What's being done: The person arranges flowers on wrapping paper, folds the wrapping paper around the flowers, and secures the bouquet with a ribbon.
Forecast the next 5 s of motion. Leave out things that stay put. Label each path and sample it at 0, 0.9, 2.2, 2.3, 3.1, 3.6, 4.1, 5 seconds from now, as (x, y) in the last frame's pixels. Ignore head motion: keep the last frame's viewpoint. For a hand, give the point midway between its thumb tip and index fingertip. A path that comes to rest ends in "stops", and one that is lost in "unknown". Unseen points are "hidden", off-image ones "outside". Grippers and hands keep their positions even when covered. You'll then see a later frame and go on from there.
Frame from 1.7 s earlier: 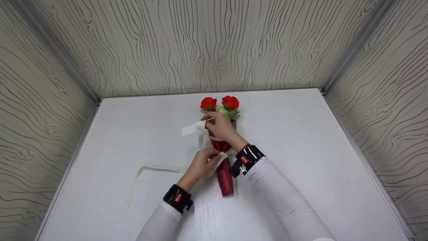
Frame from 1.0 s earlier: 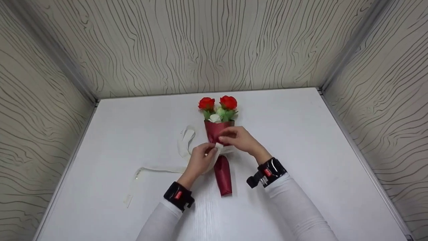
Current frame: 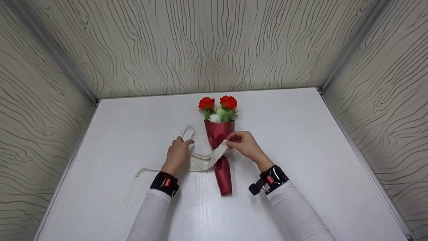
left hand: (196, 151) (190, 147) (235, 172) (237, 176) (226, 177) (222, 152) (212, 151) (206, 151)
right hand: (231, 147) (232, 145) (232, 143) (232, 143) (231, 144) (225, 148) (248, 165) (292, 150)

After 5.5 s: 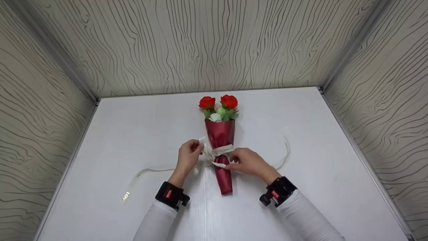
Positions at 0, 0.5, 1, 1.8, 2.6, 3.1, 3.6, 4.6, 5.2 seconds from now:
cream ribbon: (212, 156) (214, 155) (214, 156) (215, 155) (214, 156) (214, 156) (217, 154) (220, 157) (221, 156)
left hand: (208, 150) (208, 150) (209, 151) (210, 152) (210, 152) (213, 156) (217, 164) (230, 186) (223, 149)
right hand: (235, 170) (238, 168) (238, 164) (234, 157) (233, 164) (233, 161) (232, 152) stops

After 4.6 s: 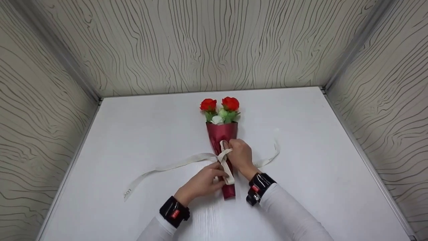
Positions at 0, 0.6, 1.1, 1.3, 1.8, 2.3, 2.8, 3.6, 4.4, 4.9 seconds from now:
left hand: (232, 186) (225, 148) (224, 149) (222, 148) (220, 147) (213, 146) (206, 147) (198, 148) (195, 149) (192, 149)
right hand: (233, 152) (232, 153) (234, 154) (236, 154) (234, 174) (240, 159) (245, 146) (250, 145) (256, 148) (264, 149)

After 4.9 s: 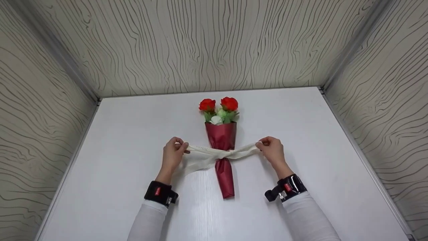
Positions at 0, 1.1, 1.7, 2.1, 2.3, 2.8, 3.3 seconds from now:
left hand: (191, 149) (183, 152) (178, 155) (177, 157) (176, 158) (176, 158) (177, 154)
right hand: (263, 149) (274, 151) (278, 155) (280, 158) stops

